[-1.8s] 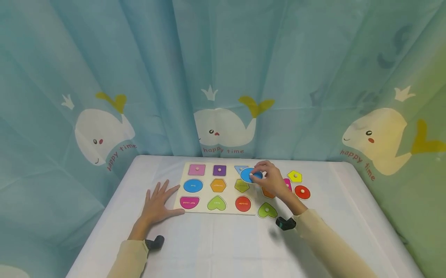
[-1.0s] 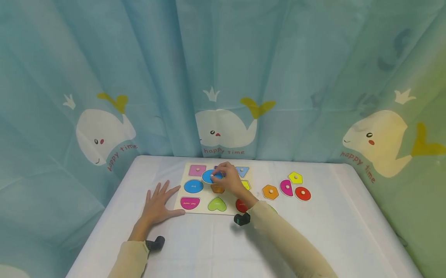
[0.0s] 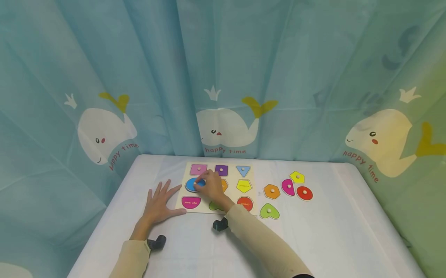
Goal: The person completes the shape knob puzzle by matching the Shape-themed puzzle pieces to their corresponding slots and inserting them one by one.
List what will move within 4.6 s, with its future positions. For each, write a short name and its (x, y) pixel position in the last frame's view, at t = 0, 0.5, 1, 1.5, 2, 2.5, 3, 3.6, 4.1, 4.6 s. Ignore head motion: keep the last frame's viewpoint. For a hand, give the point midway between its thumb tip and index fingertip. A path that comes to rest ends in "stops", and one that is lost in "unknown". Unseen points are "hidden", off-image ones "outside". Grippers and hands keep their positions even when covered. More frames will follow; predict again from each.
right hand: (194, 185) (193, 186) (193, 186) (193, 185) (199, 181) (207, 179) (220, 179) (248, 177) (265, 181) (272, 189)

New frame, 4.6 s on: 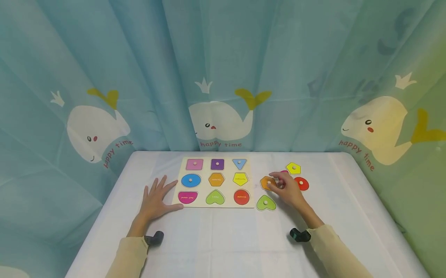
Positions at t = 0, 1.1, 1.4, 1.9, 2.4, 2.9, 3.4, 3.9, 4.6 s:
orange hexagon puzzle piece: (268, 183) (268, 183) (268, 183) (266, 183) (262, 177) (250, 175) (235, 174) (221, 178) (216, 180)
right hand: (269, 182) (269, 184) (269, 184) (268, 184) (262, 178) (252, 176) (236, 175) (222, 177) (216, 180)

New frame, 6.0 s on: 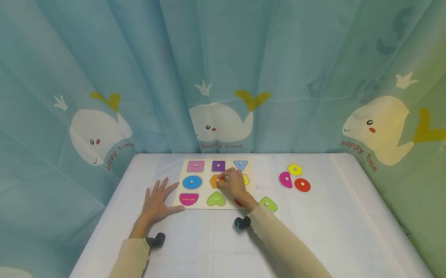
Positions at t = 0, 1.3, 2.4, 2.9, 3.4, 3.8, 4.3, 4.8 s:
right hand: (217, 182) (245, 171) (294, 163) (296, 167) stops

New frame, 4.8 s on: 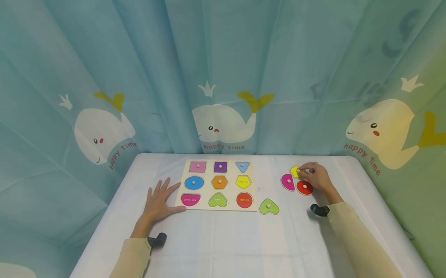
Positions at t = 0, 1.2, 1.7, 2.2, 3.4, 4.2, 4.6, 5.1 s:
yellow pentagon puzzle piece: (298, 171) (285, 166) (270, 168) (253, 174) (243, 181) stops
right hand: (299, 172) (286, 166) (271, 168) (254, 174) (243, 181) stops

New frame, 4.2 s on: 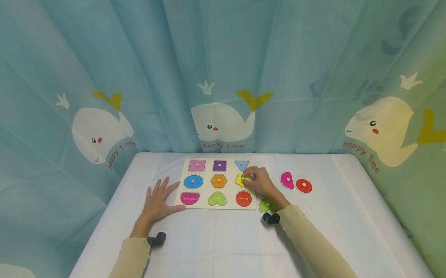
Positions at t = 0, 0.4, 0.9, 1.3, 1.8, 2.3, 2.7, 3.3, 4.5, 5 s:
right hand: (242, 180) (241, 179) (241, 180) (242, 180) (242, 180) (258, 172) (279, 168) (290, 176) (290, 180) (285, 177)

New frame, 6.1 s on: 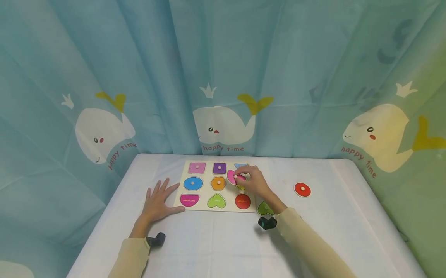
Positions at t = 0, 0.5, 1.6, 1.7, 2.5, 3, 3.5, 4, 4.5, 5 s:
magenta semicircle puzzle piece: (235, 178) (213, 184) (190, 199) stops
right hand: (234, 178) (212, 184) (188, 199) (188, 200) (188, 200) (188, 197) (196, 194) (219, 195) (246, 195) (263, 200)

